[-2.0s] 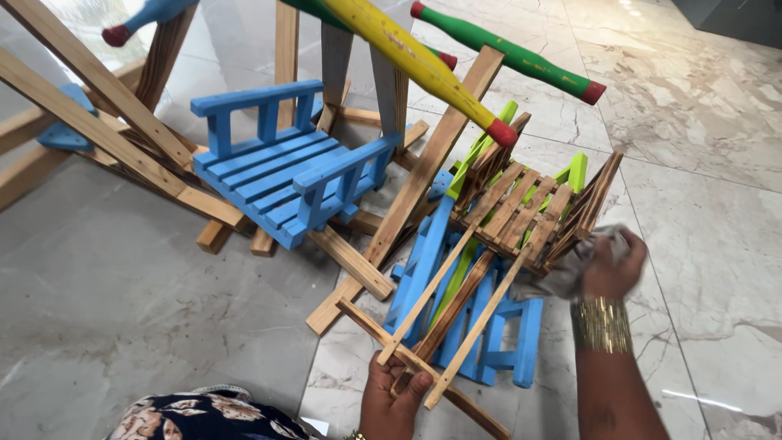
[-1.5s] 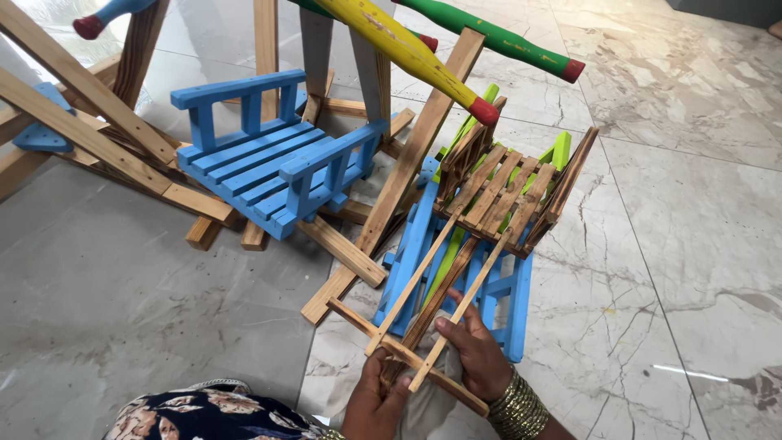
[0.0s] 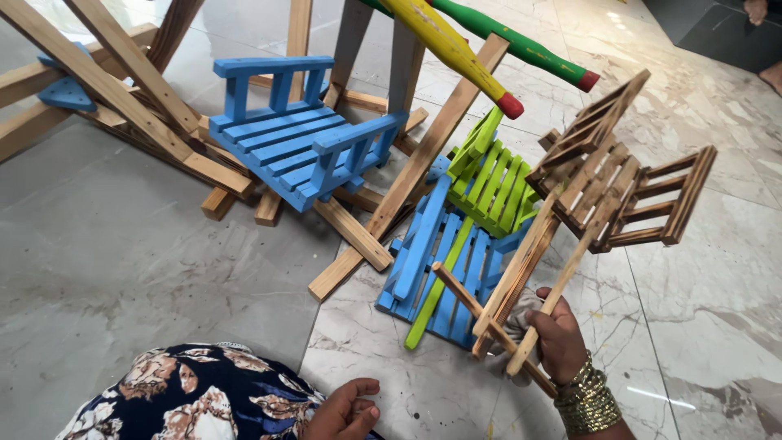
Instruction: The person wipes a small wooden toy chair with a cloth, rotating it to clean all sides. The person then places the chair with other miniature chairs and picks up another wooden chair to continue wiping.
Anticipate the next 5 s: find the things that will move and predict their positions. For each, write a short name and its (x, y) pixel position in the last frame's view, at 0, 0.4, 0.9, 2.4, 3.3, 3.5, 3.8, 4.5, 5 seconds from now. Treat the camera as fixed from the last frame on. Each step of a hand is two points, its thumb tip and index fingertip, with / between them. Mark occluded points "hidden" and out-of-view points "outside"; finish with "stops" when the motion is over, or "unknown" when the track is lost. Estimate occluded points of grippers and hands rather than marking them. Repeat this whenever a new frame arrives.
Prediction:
small wooden toy chair: (593, 202) (567, 166) (558, 186) (504, 194) hidden hidden hidden hidden hidden
grey cloth: (520, 323) (498, 301) (488, 300) (596, 301) outside outside outside outside outside
left hand: (374, 410)/(373, 388) (379, 404)/(377, 381) (382, 366)/(375, 328) (380, 364)/(379, 342) outside unknown
right hand: (531, 312)/(532, 292) (513, 247)/(514, 233) (497, 274)/(501, 259) (555, 249)/(568, 227) outside outside outside outside outside

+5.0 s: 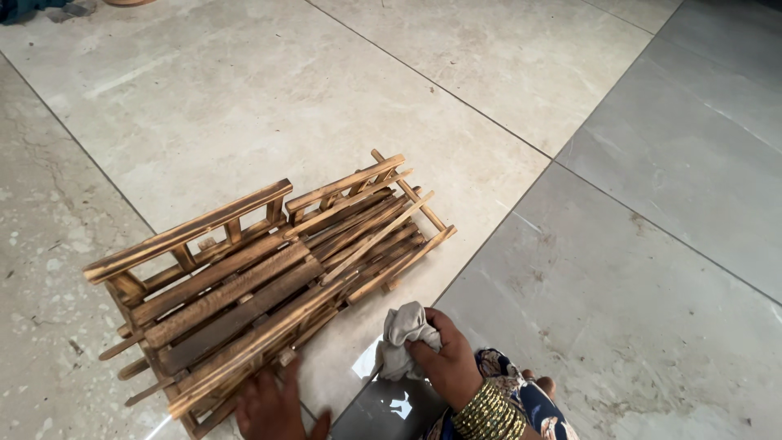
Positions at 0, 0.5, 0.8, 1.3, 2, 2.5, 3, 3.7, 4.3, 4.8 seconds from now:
grey cloth: (404, 337) (411, 347) (426, 378) (450, 425) (450, 432) outside (385, 413) outside (565, 421) outside
small wooden toy chair: (232, 299) (240, 285) (244, 287) (252, 297) (268, 327) (250, 352) (288, 376) (339, 396) (482, 384) (745, 377)
stack of wooden toy chairs: (320, 275) (328, 291) (328, 291) (328, 291) (328, 291) (328, 291) (328, 291) (305, 306) (284, 297) (349, 264)
left hand: (322, 404)/(293, 353) (180, 291)/(119, 291) (195, 296)/(143, 275) (188, 247)/(152, 262) (172, 289)/(163, 290) (147, 356)/(135, 357) (171, 396)/(172, 386) (327, 264)/(310, 251) (284, 289)/(298, 233) (595, 401)/(560, 312)
right hand: (409, 344)/(410, 316) (414, 354)/(416, 323) (433, 394)/(432, 353) outside/(458, 408) outside/(458, 415) outside/(458, 421) (364, 433)/(380, 376) outside/(408, 420) outside/(546, 389) outside

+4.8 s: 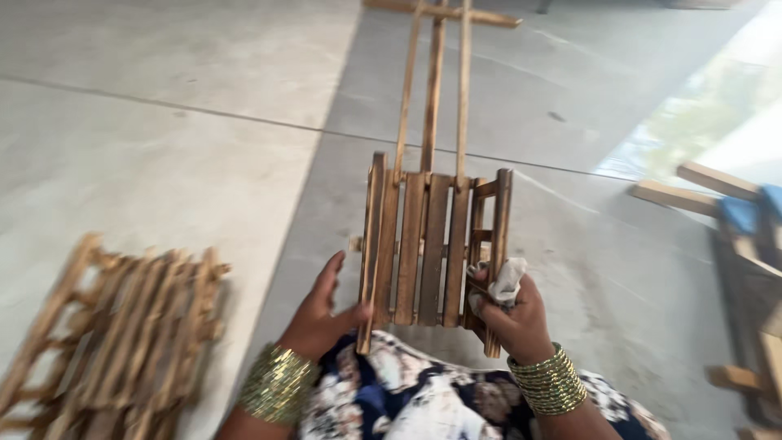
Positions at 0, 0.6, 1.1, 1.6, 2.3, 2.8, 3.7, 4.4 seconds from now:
grey cloth: (501, 284) (588, 290) (466, 278) (466, 288) (455, 268) (470, 205) (477, 238) hidden
small wooden toy chair: (425, 232) (458, 261) (460, 268) (457, 264) (467, 261) stops
left hand: (365, 308)/(336, 256) (429, 298)/(412, 259) (439, 301)/(426, 270) (444, 287)/(439, 276) (424, 251)/(438, 248) (448, 264)/(438, 252) (449, 294)/(434, 265) (446, 291)/(429, 262)
right hand: (479, 304)/(484, 279) (626, 278)/(610, 280) (445, 295)/(461, 267) (454, 308)/(451, 290) (451, 289)/(454, 268) (460, 209)/(463, 199) (442, 259)/(441, 244) (452, 308)/(457, 295)

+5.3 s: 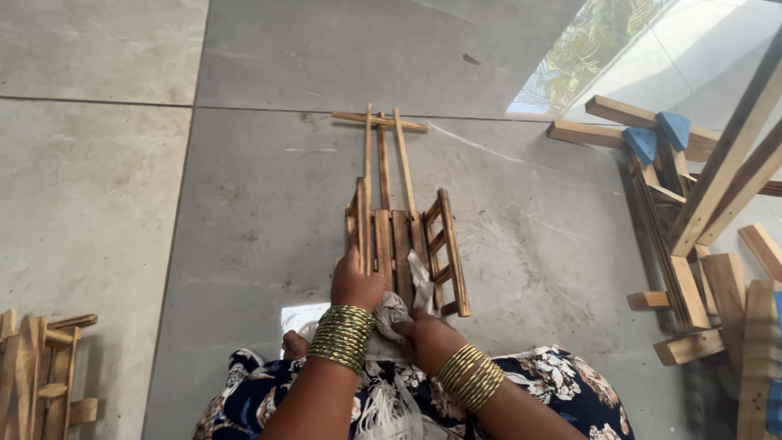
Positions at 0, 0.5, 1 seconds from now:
grey cloth: (403, 303) (446, 256) (431, 193)
right hand: (405, 336)/(395, 319) (440, 276)/(436, 261) (427, 200)/(423, 191)

